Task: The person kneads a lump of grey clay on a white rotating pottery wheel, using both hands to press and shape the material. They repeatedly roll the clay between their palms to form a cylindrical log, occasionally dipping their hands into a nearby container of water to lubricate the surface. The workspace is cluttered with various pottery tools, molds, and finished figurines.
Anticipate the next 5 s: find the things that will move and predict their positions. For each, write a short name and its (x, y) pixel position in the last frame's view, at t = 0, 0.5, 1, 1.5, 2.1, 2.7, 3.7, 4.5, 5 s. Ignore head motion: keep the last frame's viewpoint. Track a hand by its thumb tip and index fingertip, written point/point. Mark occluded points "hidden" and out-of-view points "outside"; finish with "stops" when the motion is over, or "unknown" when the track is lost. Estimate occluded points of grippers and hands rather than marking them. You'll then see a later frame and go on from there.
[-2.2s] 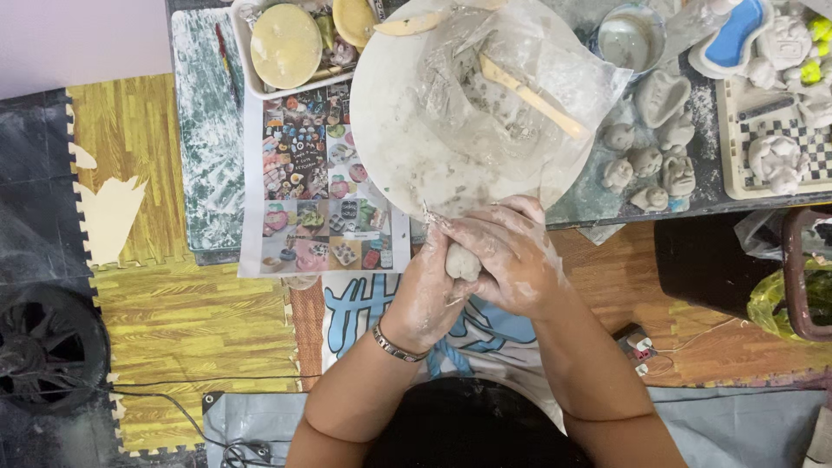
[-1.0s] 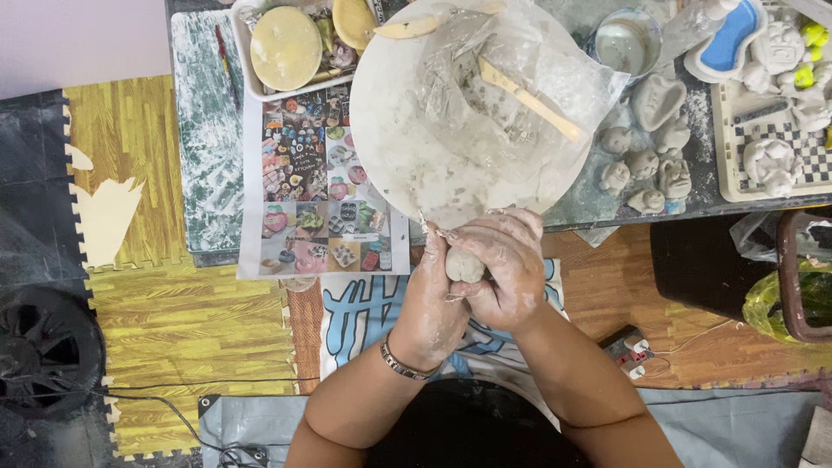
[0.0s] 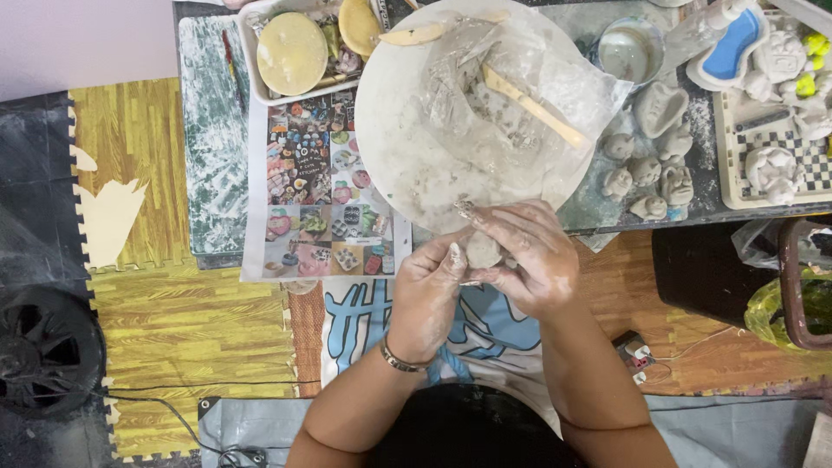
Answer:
small grey clay ball: (482, 251) (487, 266) (508, 328) hidden hidden hidden hidden hidden (518, 411)
left hand: (459, 252)/(481, 233) (463, 269)/(481, 257) (462, 315)/(496, 292) (509, 443)/(507, 314) (460, 420)/(459, 308) (444, 401)/(471, 310) (462, 407)/(497, 295) (434, 394)/(462, 271) (466, 388)/(500, 280)
right hand: (457, 286)/(479, 220) (467, 292)/(479, 245) (504, 360)/(506, 292) (541, 386)/(537, 273) (498, 424)/(510, 335) (471, 417)/(471, 365) (454, 329)/(516, 349) (493, 396)/(491, 313) (500, 377)/(540, 269)

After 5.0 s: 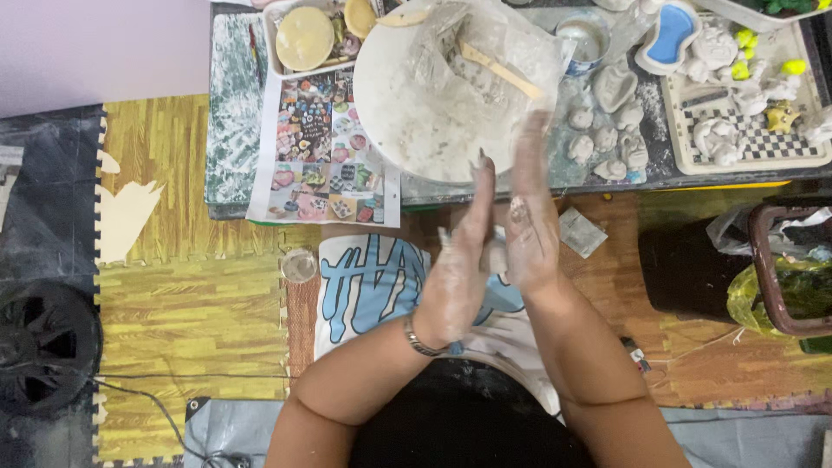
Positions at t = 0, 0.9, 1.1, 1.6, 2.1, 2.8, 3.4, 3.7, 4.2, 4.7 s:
small grey clay ball: (495, 257) hidden hidden hidden hidden hidden (501, 264) (521, 263) (484, 253) (464, 269)
left hand: (452, 224)/(481, 168) (444, 225)/(454, 160) (448, 222)/(450, 156) (449, 233)/(445, 166) (442, 228)/(469, 182) (443, 204)/(456, 161) (427, 239)/(474, 176) (512, 268)/(501, 200) (482, 251)/(497, 239) (429, 255)/(474, 267)
right hand: (478, 211)/(506, 130) (470, 263)/(467, 196) (484, 252)/(488, 181) (458, 286)/(484, 211) (468, 282)/(485, 207) (481, 250)/(493, 173) (533, 241)/(544, 177) (585, 253)/(592, 159) (523, 229)/(550, 206) (523, 237)/(530, 231)

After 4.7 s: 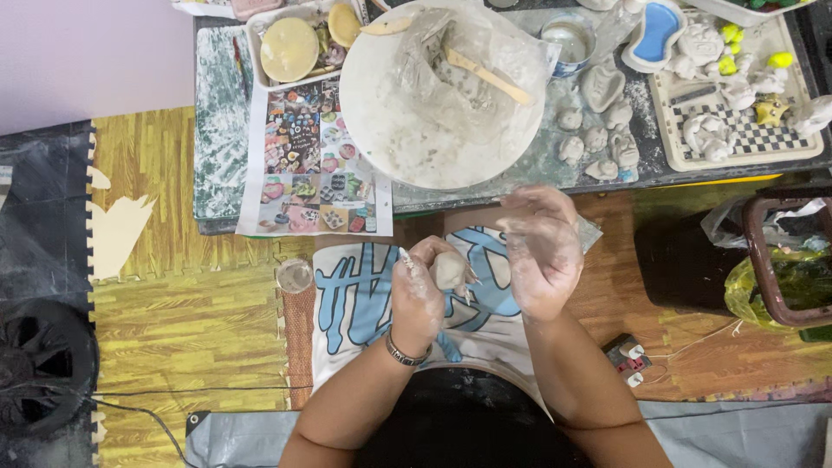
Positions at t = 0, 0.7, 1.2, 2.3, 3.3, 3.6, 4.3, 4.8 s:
small grey clay ball: (449, 270) (445, 277) (451, 279) (445, 266) (435, 274) (441, 278) (462, 284) (451, 288)
left hand: (410, 258)/(460, 267) (418, 271)/(455, 250) (436, 273)/(446, 254) (432, 256)/(442, 244) (400, 264)/(435, 248) (419, 270)/(432, 260) (440, 277)/(462, 265) (413, 248)/(462, 254)
right hand: (507, 236)/(513, 230) (436, 312)/(432, 242) (446, 303)/(438, 259) (465, 248)/(435, 242) (442, 299)/(426, 242) (443, 311)/(428, 246) (519, 245)/(452, 251) (455, 309)/(429, 250)

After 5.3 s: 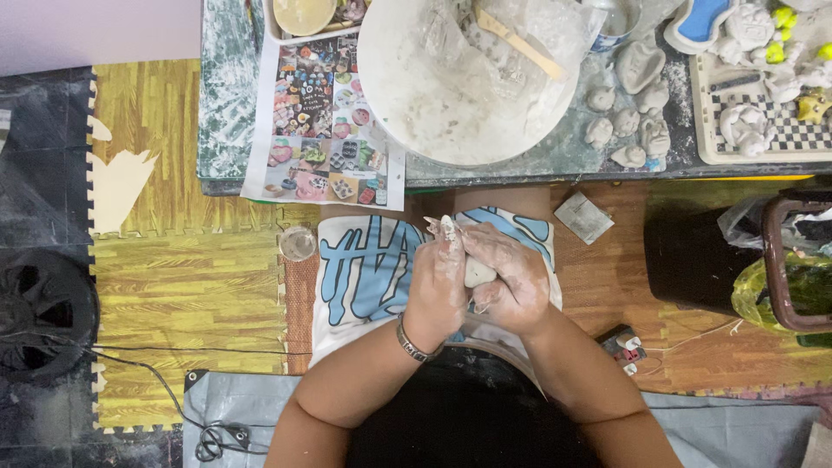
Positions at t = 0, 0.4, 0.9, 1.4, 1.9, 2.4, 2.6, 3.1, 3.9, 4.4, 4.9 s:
small grey clay ball: (477, 272) (495, 235) (489, 255) (482, 279) (472, 310) (480, 305) (516, 306) (484, 287) (474, 282) (493, 278) (467, 279)
left hand: (461, 261)/(468, 242) (485, 239)/(477, 201) (478, 274)/(476, 155) (492, 364)/(505, 246) (483, 370)/(460, 208) (441, 318)/(443, 202) (467, 308)/(463, 188) (465, 323)/(453, 190) (425, 282)/(435, 174) (441, 240)/(440, 179) (473, 298)/(472, 176)
right hand: (478, 306)/(464, 246) (506, 245)/(493, 182) (460, 296)/(484, 216) (524, 329)/(557, 212) (519, 341)/(560, 208) (525, 285)/(563, 171) (541, 281)/(574, 170) (544, 242)/(571, 143) (504, 298)/(541, 200) (503, 276)/(532, 153) (483, 314)/(526, 210)

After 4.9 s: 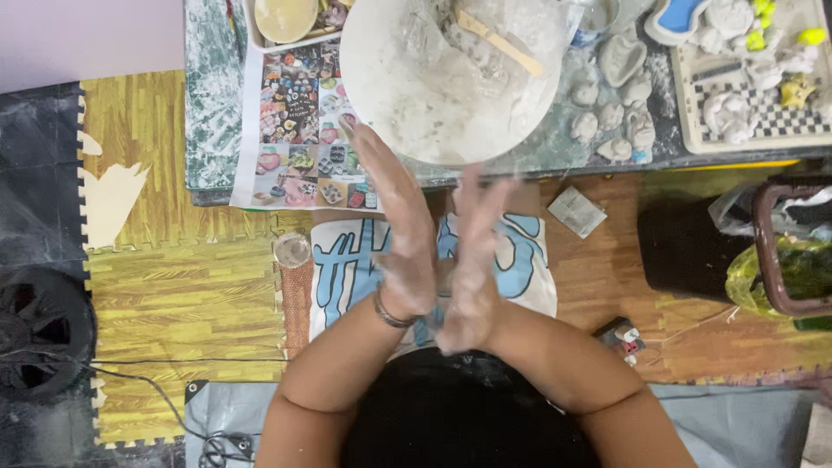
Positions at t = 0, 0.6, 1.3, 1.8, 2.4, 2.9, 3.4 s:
small grey clay ball: (445, 274) (443, 288) (438, 288) (458, 273) (479, 259) (449, 231) (426, 258)
left hand: (452, 292)/(446, 171) (416, 341)/(393, 188) (448, 341)/(436, 189) (437, 299)/(431, 173) (456, 252)/(456, 163) (421, 216)/(462, 187) (387, 231)/(380, 147)
right hand: (463, 307)/(497, 202) (471, 255)/(494, 186) (483, 348)/(519, 223) (523, 296)/(577, 159) (575, 226)/(598, 136) (441, 262)/(444, 196) (420, 293)/(429, 203)

